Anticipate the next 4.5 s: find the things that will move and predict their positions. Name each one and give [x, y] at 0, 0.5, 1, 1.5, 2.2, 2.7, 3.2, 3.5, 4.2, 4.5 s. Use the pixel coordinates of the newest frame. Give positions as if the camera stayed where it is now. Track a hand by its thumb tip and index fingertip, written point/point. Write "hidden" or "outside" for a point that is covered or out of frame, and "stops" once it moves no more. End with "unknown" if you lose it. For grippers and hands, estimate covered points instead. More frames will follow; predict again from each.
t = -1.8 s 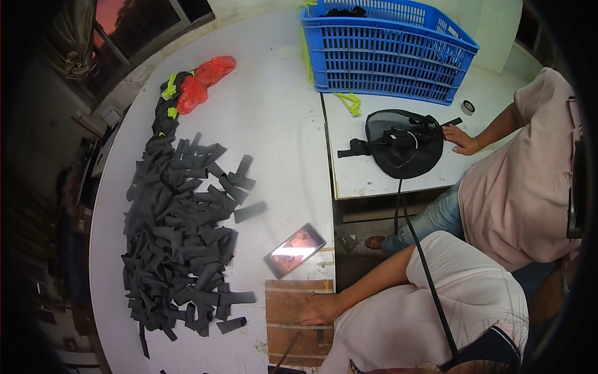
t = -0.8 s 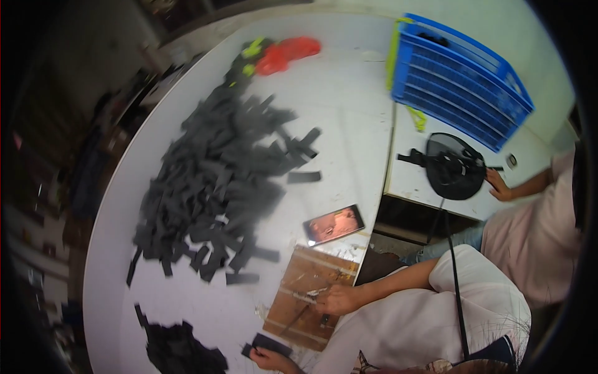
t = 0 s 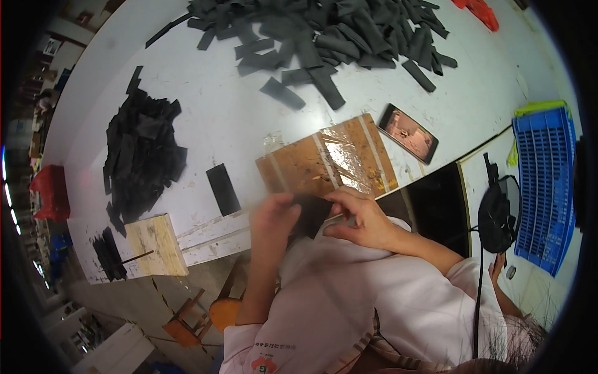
dark grey fabric sleeve: [310, 214] [334, 206] [340, 200] [344, 191] [329, 191] [320, 184] [320, 179] [334, 180] [312, 166] [304, 163]
left hand: [294, 207]/[293, 199] [320, 210]/[312, 199] [327, 207]/[330, 207] [331, 207]/[329, 202] [310, 200]/[307, 196] [307, 204]/[305, 197] [304, 198]/[302, 191] [311, 194]/[306, 192] [287, 188]/[289, 178] [278, 175]/[284, 171]
right hand: [329, 223]/[328, 207] [337, 209]/[345, 202] [356, 208]/[357, 206] [354, 203]/[356, 201] [332, 229]/[338, 208] [314, 218]/[320, 203] [320, 209]/[325, 204] [325, 202]/[329, 196] [310, 201]/[316, 194] [310, 198]/[313, 190]

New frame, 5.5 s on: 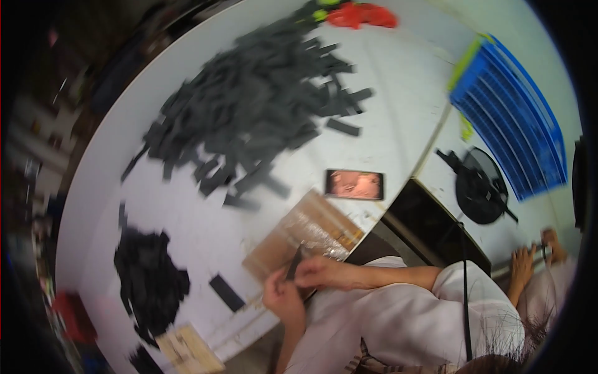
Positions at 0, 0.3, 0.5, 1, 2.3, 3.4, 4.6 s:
dark grey fabric sleeve: [294, 265] [304, 266] [315, 289] [295, 283] [282, 270] [287, 262] [281, 268]
left hand: [287, 281]/[283, 271] [304, 282]/[299, 268] [314, 296]/[309, 270] [291, 289]/[290, 281] [265, 271]/[270, 248] [294, 261]/[287, 257] [263, 280]/[262, 270]
right hand: [298, 282]/[299, 284] [309, 270]/[313, 272] [310, 274]/[315, 275] [296, 282]/[300, 279] [278, 256]/[286, 261] [296, 264]/[295, 259] [298, 261]/[297, 256]

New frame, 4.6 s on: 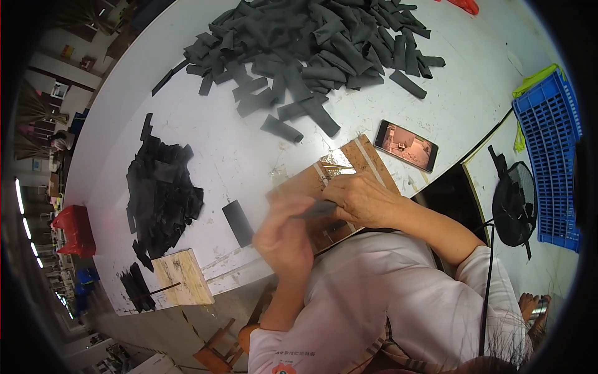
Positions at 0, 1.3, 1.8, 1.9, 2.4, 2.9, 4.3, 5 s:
dark grey fabric sleeve: [238, 223] [251, 220] [334, 233] [335, 232] [334, 225] [335, 218] [321, 223] [317, 228]
left hand: [296, 218]/[298, 207] [238, 220]/[238, 221] [314, 228]/[310, 224] [314, 223]/[311, 219] [325, 238]/[329, 240] [323, 240]/[325, 241] [323, 238]/[321, 234] [320, 239]/[313, 227]
right hand: [333, 207]/[333, 201] [338, 227]/[347, 221] [328, 242]/[328, 229] [332, 234]/[335, 227] [350, 226]/[351, 226] [349, 225]/[354, 225] [327, 244]/[330, 231] [330, 236]/[328, 229]

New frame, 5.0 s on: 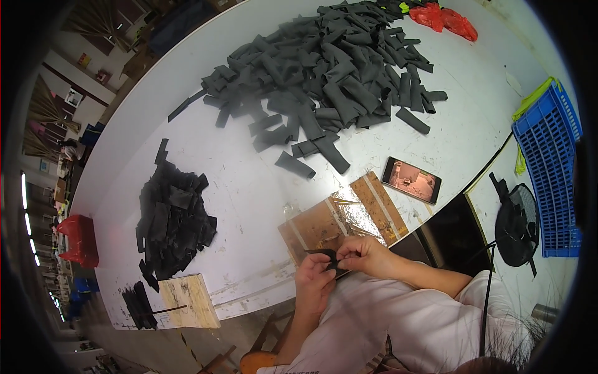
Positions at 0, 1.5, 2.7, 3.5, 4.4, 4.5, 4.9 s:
dark grey fabric sleeve: [327, 259] [340, 263] [316, 241] [325, 242] [335, 244] [319, 245] [331, 242]
left hand: [330, 269]/[324, 258] [337, 264]/[330, 261] [303, 235]/[307, 218] [315, 250]/[313, 241] [319, 249]/[320, 237] [293, 251]/[298, 243] [305, 245]/[309, 238]
right hand: [339, 266]/[338, 260] [344, 257]/[348, 254] [326, 230]/[336, 234] [340, 239]/[340, 236] [350, 236]/[346, 232] [347, 240]/[348, 236] [348, 245]/[352, 236]

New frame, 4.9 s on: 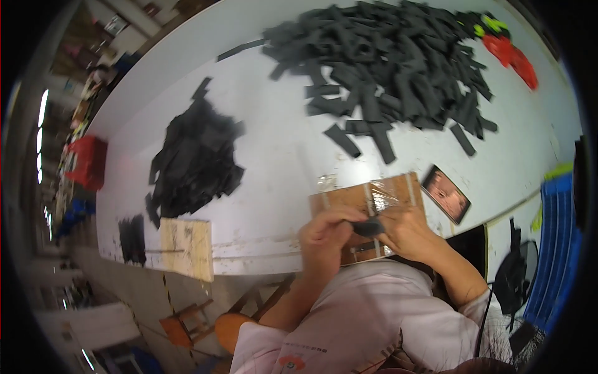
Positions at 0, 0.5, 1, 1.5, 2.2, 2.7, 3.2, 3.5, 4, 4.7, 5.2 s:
bunch of black fabric pieces: hidden hidden hidden [204, 136] [214, 130] [208, 131] [264, 154] [289, 190] [297, 189] [292, 195] [292, 195]
dark grey fabric sleeve: hidden hidden hidden hidden hidden hidden hidden hidden hidden [322, 236] [376, 256]
left hand: [346, 224]/[353, 218] [248, 189]/[246, 183] [212, 126]/[180, 121] [195, 135]/[189, 129] [211, 132]/[200, 124] [199, 128]/[196, 118] [264, 181]/[269, 154] [305, 219]/[307, 194] [273, 169]/[257, 166] [300, 233]/[295, 236] [349, 244]/[355, 231]
right hand: [379, 236]/[385, 228] [376, 175]/[382, 182] [365, 183]/[371, 185] [365, 184]/[370, 185] [365, 185]/[370, 186] [364, 185]/[369, 186] [364, 182]/[370, 184] [363, 181]/[370, 183] [375, 190]/[379, 194] [380, 254]/[390, 248] [376, 257]/[391, 257]

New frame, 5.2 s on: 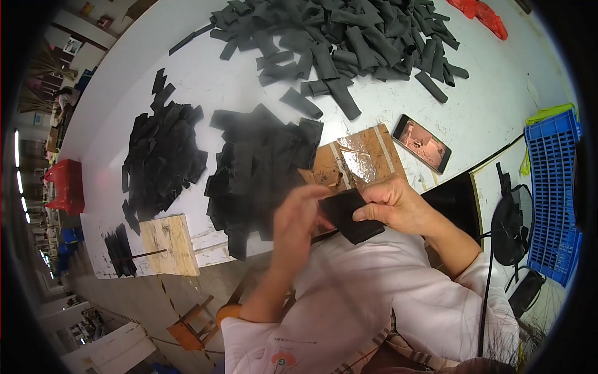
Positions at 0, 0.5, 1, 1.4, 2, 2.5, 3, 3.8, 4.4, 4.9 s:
dark grey fabric sleeve: [352, 216] [362, 230] [352, 183] [335, 192] [361, 202] [365, 207] [370, 207] [359, 128] [364, 137] [356, 142]
left hand: [319, 207]/[324, 193] [336, 220]/[341, 214] [344, 213]/[342, 209] [341, 207]/[337, 198] [351, 209]/[352, 194] [356, 198]/[356, 190] [358, 200]/[349, 184] [329, 144]/[327, 127] [344, 147]/[335, 137] [338, 149]/[331, 137]
right hand: [353, 217]/[370, 215] [356, 227]/[369, 219] [351, 223]/[354, 201] [356, 203]/[356, 195] [365, 193]/[365, 198] [368, 193]/[375, 194] [370, 189]/[379, 192] [378, 99]/[369, 102] [367, 133]/[361, 144] [355, 141]/[359, 147]

